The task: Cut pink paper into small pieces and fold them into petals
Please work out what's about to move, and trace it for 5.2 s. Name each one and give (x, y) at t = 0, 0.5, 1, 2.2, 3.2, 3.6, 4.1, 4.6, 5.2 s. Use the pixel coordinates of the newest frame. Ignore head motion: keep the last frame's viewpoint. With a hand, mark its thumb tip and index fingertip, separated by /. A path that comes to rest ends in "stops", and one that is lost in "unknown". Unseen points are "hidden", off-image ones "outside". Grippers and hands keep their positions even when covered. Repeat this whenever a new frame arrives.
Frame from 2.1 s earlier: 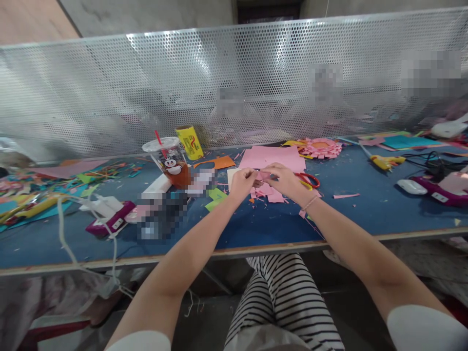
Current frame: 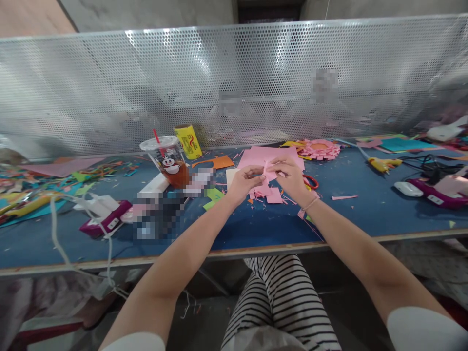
left hand: (265, 179)/(263, 170) (260, 176)/(257, 165) (263, 178)/(259, 165) (264, 179)/(262, 169) (264, 179)/(264, 171) (263, 178)/(261, 171) (262, 179)/(258, 172) (263, 179)/(258, 175) (263, 179)/(259, 178)
right hand: (275, 173)/(267, 172) (272, 176)/(267, 172) (270, 176)/(269, 172) (266, 182)/(270, 179) (267, 183)/(266, 175) (267, 181)/(264, 173) (269, 180)/(262, 176) (264, 183)/(265, 175) (267, 185)/(265, 172)

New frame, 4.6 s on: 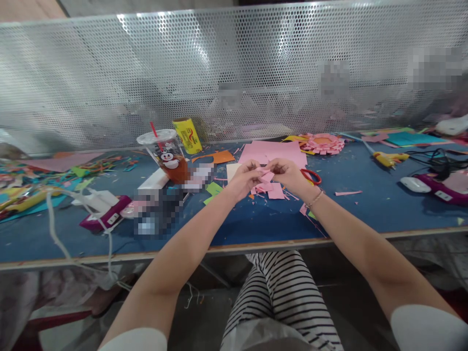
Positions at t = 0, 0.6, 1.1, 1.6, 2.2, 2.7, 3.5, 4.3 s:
left hand: (264, 174)/(259, 170) (265, 174)/(260, 173) (262, 170)/(256, 171) (264, 173)/(261, 169) (264, 176)/(263, 171) (268, 174)/(263, 167) (265, 174)/(268, 174) (265, 172)/(265, 170)

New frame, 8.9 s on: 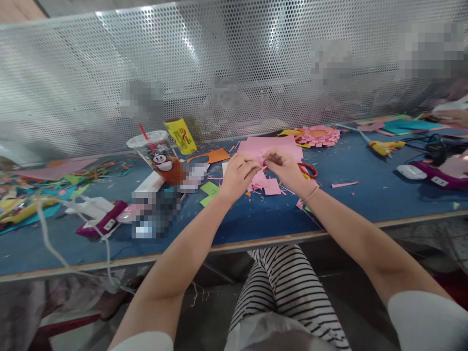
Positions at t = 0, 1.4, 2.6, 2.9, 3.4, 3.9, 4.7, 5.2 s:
right hand: (265, 163)/(263, 159) (262, 167)/(262, 161) (263, 170)/(261, 160) (263, 171)/(262, 159) (263, 170)/(260, 163) (264, 170)/(259, 165) stops

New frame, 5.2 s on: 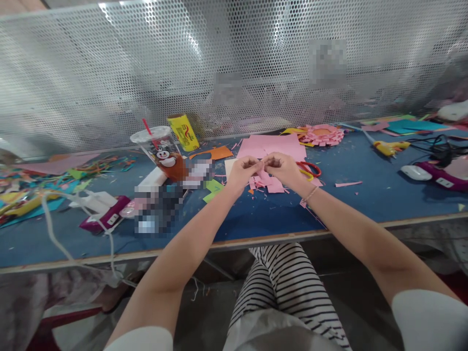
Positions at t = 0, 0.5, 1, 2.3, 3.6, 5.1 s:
small folded pink paper piece: (263, 168) (265, 167) (268, 165) (273, 178) (264, 159) (267, 163)
left hand: (265, 166)/(260, 167) (265, 167)/(267, 164) (264, 166)/(265, 162) (273, 178)/(270, 167) (265, 167)/(258, 162) (265, 165)/(262, 159)
right hand: (267, 169)/(262, 165) (267, 166)/(265, 161) (271, 164)/(266, 156) (273, 177)/(268, 167) (275, 160)/(268, 157) (269, 163)/(266, 163)

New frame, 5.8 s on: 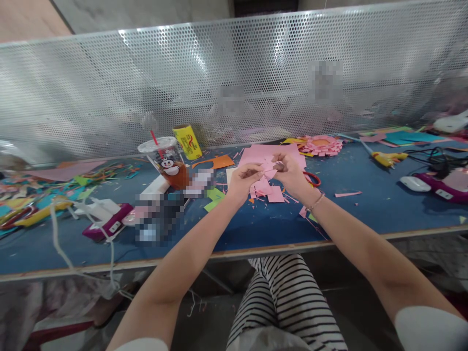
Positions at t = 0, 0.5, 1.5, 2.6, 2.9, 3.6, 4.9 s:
right hand: (269, 175)/(273, 159) (269, 178)/(268, 165) (272, 171)/(272, 163) (268, 175)/(269, 166) (269, 174)/(269, 166) (269, 175)/(268, 166) (265, 175)/(265, 171)

